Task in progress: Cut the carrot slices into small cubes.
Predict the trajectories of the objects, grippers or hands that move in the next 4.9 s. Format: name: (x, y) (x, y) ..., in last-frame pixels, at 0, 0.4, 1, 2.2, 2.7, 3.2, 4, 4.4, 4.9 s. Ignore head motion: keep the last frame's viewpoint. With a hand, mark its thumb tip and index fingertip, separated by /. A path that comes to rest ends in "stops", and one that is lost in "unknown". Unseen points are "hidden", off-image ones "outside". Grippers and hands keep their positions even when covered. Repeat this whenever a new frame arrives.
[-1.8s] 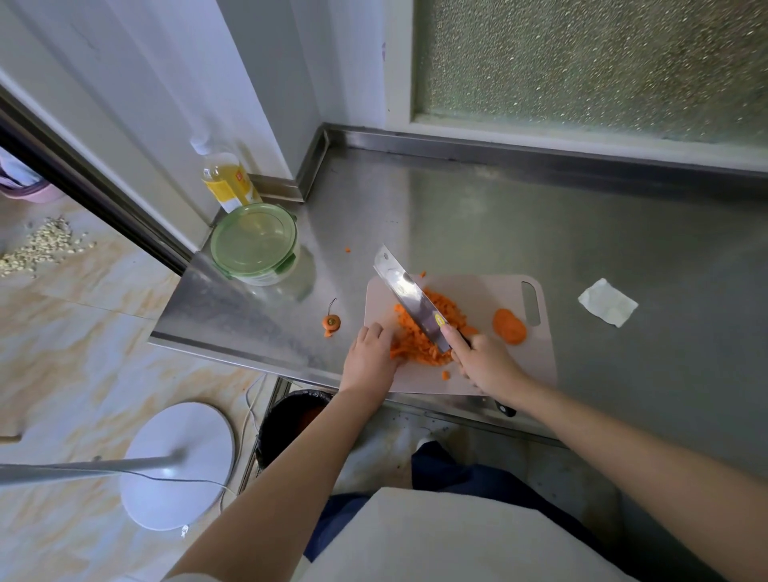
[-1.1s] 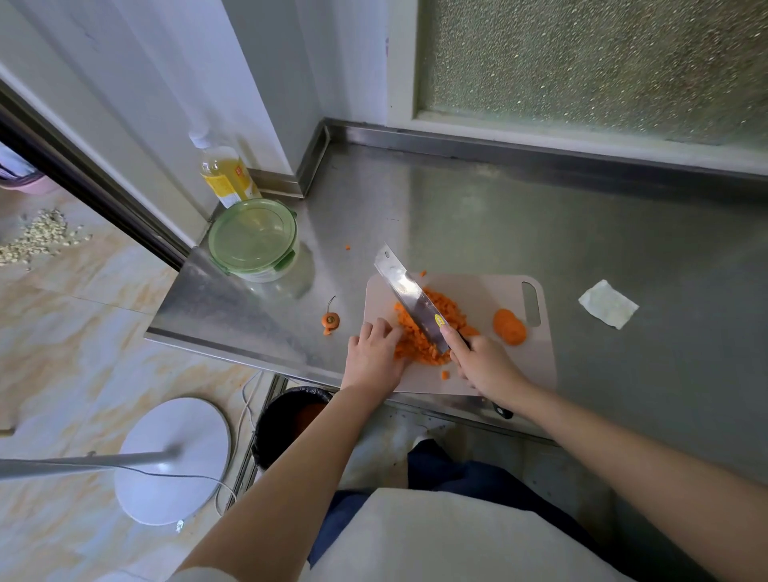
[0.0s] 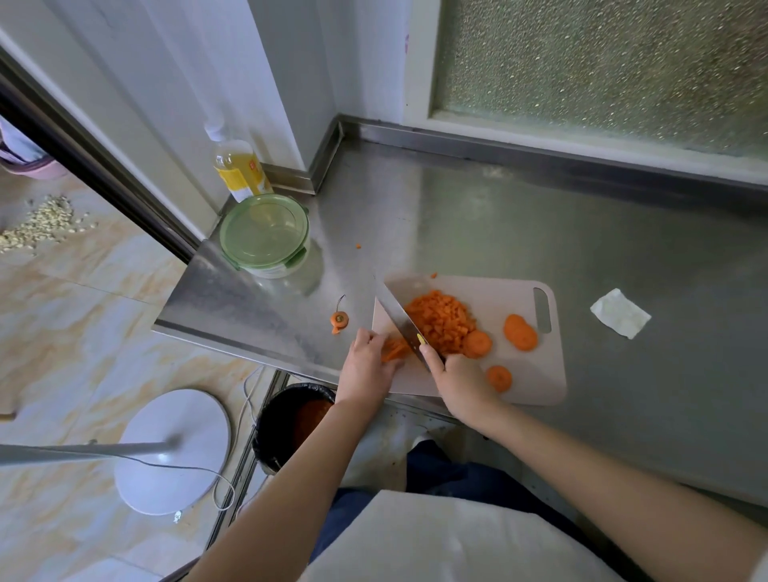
kitchen knife with black handle: (418, 341) (409, 338) (423, 328) (450, 364) (448, 348) (425, 337) (433, 330) (416, 334) (413, 339)
left hand: (400, 356)/(391, 338) (399, 355)/(399, 341) (344, 322)/(347, 318) (430, 293)/(456, 321) (368, 322)/(380, 310) (404, 354)/(387, 335) (395, 352)/(389, 323) (394, 349)/(397, 339) (388, 357)/(393, 348)
right hand: (424, 344)/(441, 385) (414, 347)/(436, 386) (430, 347)/(454, 360) (457, 383)/(492, 382) (450, 365)/(482, 380) (436, 346)/(453, 388) (440, 337)/(455, 379) (426, 340)/(441, 382) (423, 339)/(435, 376)

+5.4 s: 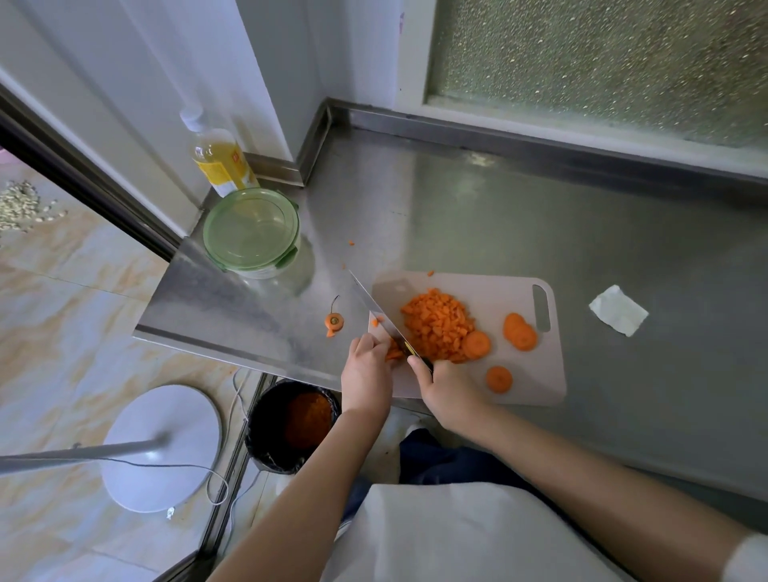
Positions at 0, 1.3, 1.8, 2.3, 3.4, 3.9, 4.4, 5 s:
kitchen knife with black handle: (404, 342) (417, 338) (417, 340) (419, 332) (407, 338) (403, 336) (413, 329) (417, 342)
left hand: (387, 357)/(391, 349) (396, 350)/(397, 345) (399, 348)/(398, 345) (397, 351)/(393, 348) (388, 353)/(397, 351) (389, 353)/(402, 348) (404, 354)/(394, 345) (395, 358)/(387, 346)
right hand: (412, 351)/(427, 387) (428, 342)/(442, 383) (426, 343)/(436, 384) (428, 335)/(440, 378) (414, 348)/(433, 382) (406, 341)/(421, 371) (424, 330)/(437, 369) (430, 347)/(447, 386)

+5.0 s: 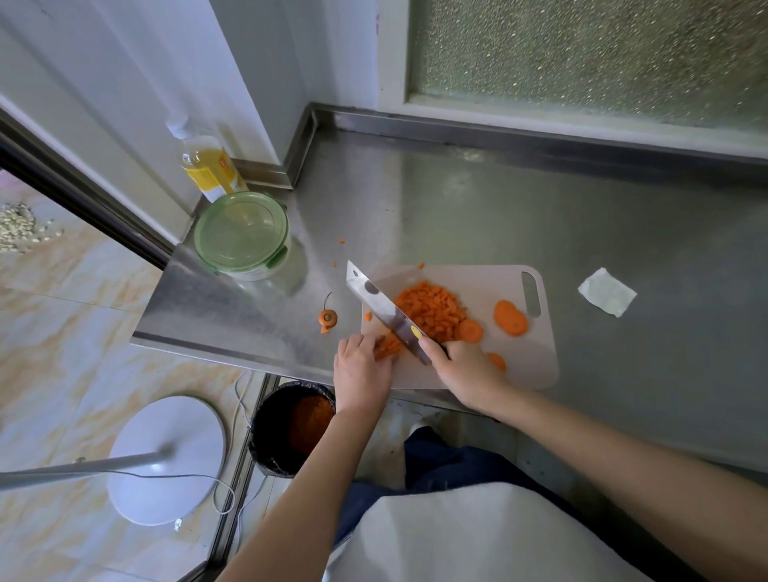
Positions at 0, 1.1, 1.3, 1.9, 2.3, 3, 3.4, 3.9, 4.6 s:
kitchen knife with black handle: (409, 332) (400, 333) (405, 325) (406, 329) (403, 334) (399, 328) (409, 323) (393, 337) (403, 329)
left hand: (389, 351)/(381, 339) (383, 349)/(382, 345) (387, 349)/(379, 350) (384, 343)/(383, 340) (381, 345)/(386, 342) (382, 347)/(390, 341) (380, 347)/(386, 341) (375, 357)/(377, 355) (383, 353)/(384, 349)
right hand: (422, 336)/(440, 374) (405, 340)/(425, 374) (418, 330)/(430, 363) (418, 333)/(436, 368) (413, 337)/(425, 368) (410, 335)/(425, 369) (420, 326)/(435, 364) (403, 339)/(422, 378) (414, 332)/(429, 368)

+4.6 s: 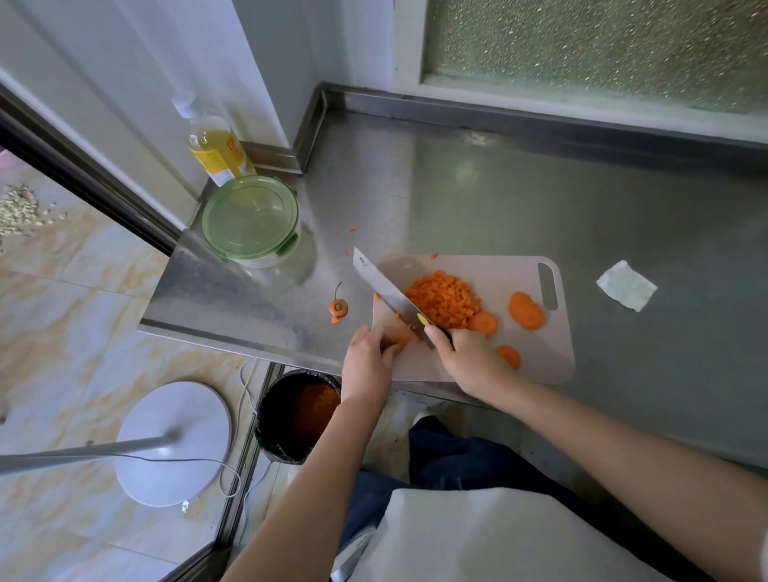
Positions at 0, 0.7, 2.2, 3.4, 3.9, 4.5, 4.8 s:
kitchen knife with black handle: (416, 320) (418, 332) (413, 319) (527, 280) (514, 290) (411, 340) (434, 323)
round carrot slice: (484, 324) (484, 324) (484, 324) (494, 323) (441, 326) (372, 330) (401, 332)
left hand: (394, 344)/(396, 341) (396, 343)/(399, 339) (396, 344)/(401, 340) (501, 314)/(488, 301) (444, 284)/(437, 298) (361, 321)/(372, 338) (391, 319)/(393, 338)
right hand: (428, 324)/(443, 361) (430, 335)/(442, 367) (423, 323)/(435, 357) (538, 291)/(546, 332) (527, 298)/(531, 337) (413, 358)/(430, 373) (439, 343)/(456, 365)

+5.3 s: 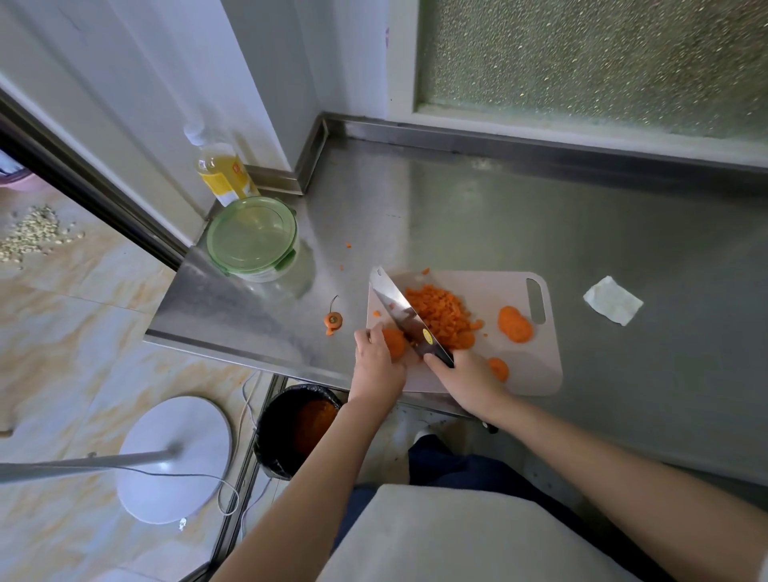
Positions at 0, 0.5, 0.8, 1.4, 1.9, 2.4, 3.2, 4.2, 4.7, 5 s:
kitchen knife with black handle: (421, 335) (417, 335) (417, 335) (413, 337) (402, 331) (406, 328) (406, 338) (395, 334) (397, 335) (404, 334)
left hand: (396, 358)/(382, 325) (401, 345)/(382, 329) (389, 340)/(378, 329) (387, 339)/(382, 333) (389, 339)/(387, 337) (388, 340)/(382, 333) (388, 341)/(386, 335) (385, 342)/(385, 336) (387, 347)/(388, 344) (386, 347)/(385, 345)
right hand: (424, 353)/(437, 376) (421, 355)/(435, 377) (422, 354)/(441, 379) (425, 337)/(438, 384) (412, 338)/(424, 381) (419, 328)/(433, 373) (418, 336)/(428, 378) (404, 335)/(421, 379) (407, 334)/(421, 373) (418, 331)/(430, 377)

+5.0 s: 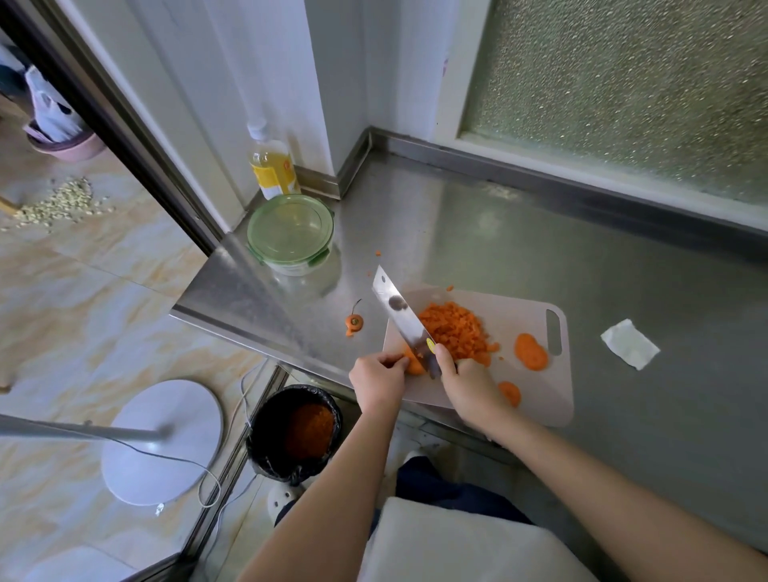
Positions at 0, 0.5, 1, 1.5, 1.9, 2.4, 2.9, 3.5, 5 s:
right hand: (438, 343)/(444, 390) (438, 351)/(445, 390) (427, 356)/(437, 399) (432, 352)/(443, 399) (439, 346)/(451, 393) (437, 342)/(457, 394) (440, 355)/(451, 405) (426, 353)/(440, 398) (429, 350)/(442, 398)

